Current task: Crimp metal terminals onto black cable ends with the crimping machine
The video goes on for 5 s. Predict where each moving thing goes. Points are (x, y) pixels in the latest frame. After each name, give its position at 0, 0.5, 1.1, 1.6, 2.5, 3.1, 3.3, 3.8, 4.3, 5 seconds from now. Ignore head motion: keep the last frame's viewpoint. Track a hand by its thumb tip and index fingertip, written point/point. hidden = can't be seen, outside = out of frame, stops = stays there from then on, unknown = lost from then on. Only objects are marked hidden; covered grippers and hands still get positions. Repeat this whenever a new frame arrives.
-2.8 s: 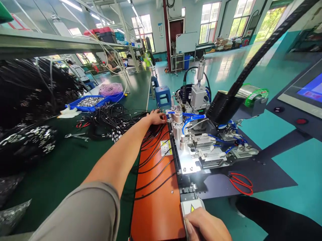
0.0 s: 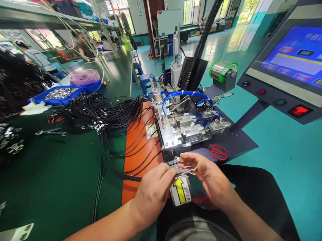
small bunch of stripped black cables: (126, 177) (124, 178) (119, 186) stops
black cable with colored wire ends: hidden hidden (126, 177) (126, 175) (126, 174) (126, 174) (126, 175) (126, 174) (126, 175) (126, 185)
left hand: (173, 179)/(179, 174) (166, 182)/(177, 172) (178, 166)/(178, 167) (174, 164)/(177, 170) (174, 164)/(176, 169) (173, 163)/(176, 169) (173, 163)/(175, 170) stops
right hand: (198, 163)/(183, 158) (187, 168)/(187, 170) (183, 168)/(184, 157) (182, 166)/(182, 161) (187, 172)/(179, 161) (186, 172)/(179, 162) (186, 170)/(180, 161) (184, 169)/(177, 162) (179, 170)/(174, 168) (188, 168)/(182, 160)

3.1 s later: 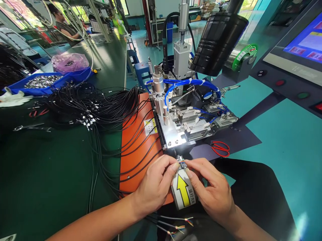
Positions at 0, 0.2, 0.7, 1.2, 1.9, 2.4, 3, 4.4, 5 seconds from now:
black cable with colored wire ends: (122, 181) (121, 181) (122, 181) (121, 182) (122, 194) stops
left hand: (177, 166)/(180, 172) (177, 166)/(179, 172) (177, 166)/(179, 172) (177, 167)/(178, 173) (178, 167)/(177, 174) (178, 168)/(178, 175) (178, 168)/(178, 175) (181, 171)/(184, 178) (181, 171)/(183, 178)
right hand: (191, 175)/(183, 165) (191, 172)/(185, 163) (189, 172)/(181, 164) (183, 173)/(178, 171) (193, 170)/(187, 163) (193, 170)/(187, 166) (195, 170)/(185, 164) (187, 168)/(188, 175) (186, 165)/(188, 172)

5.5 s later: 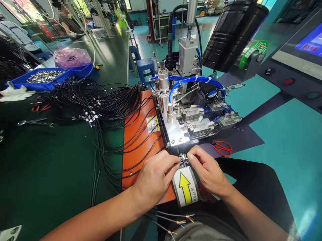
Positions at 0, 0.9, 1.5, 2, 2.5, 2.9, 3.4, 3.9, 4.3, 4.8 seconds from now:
right hand: (190, 155)/(192, 163) (188, 153)/(189, 160) (188, 153)/(188, 160) (188, 155)/(188, 161) (187, 159)/(188, 164) (189, 156)/(190, 162) (189, 154)/(184, 155) (189, 155)/(187, 159) stops

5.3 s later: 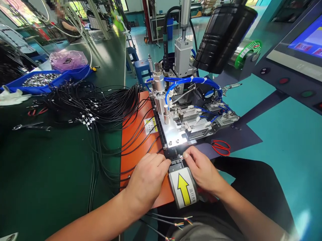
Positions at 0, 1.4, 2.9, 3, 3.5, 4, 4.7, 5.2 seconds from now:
black cable with colored wire ends: hidden (121, 197) (124, 181) stops
right hand: (185, 153)/(187, 161) (180, 230)/(179, 233) (195, 169)/(191, 166) (195, 169)/(192, 165) (192, 166)/(192, 169) (188, 171)/(185, 169) (188, 157)/(189, 164) (185, 154)/(186, 160)

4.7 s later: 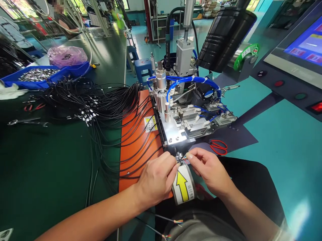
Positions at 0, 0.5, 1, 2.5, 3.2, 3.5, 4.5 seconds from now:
left hand: (177, 165)/(173, 173) (171, 164)/(178, 161) (171, 163)/(177, 163) (171, 166)/(176, 160) stops

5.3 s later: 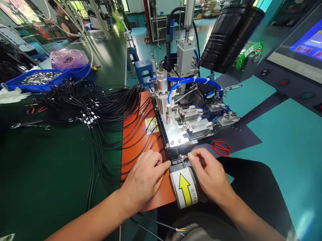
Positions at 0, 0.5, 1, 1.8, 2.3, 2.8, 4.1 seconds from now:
black cable with colored wire ends: (123, 180) (125, 172) stops
black cable with colored wire ends: hidden (160, 215) (128, 177) stops
left hand: (165, 168)/(171, 165) (167, 175)/(175, 164) (180, 173)/(182, 172) (178, 166)/(178, 172) (178, 166)/(178, 173) (179, 167)/(177, 173) (180, 168)/(180, 173)
right hand: (190, 159)/(190, 165) (176, 220)/(178, 223) (189, 168)/(188, 163) (192, 168)/(190, 158) (191, 167)/(189, 161) (196, 169)/(190, 160) (188, 172)/(184, 170)

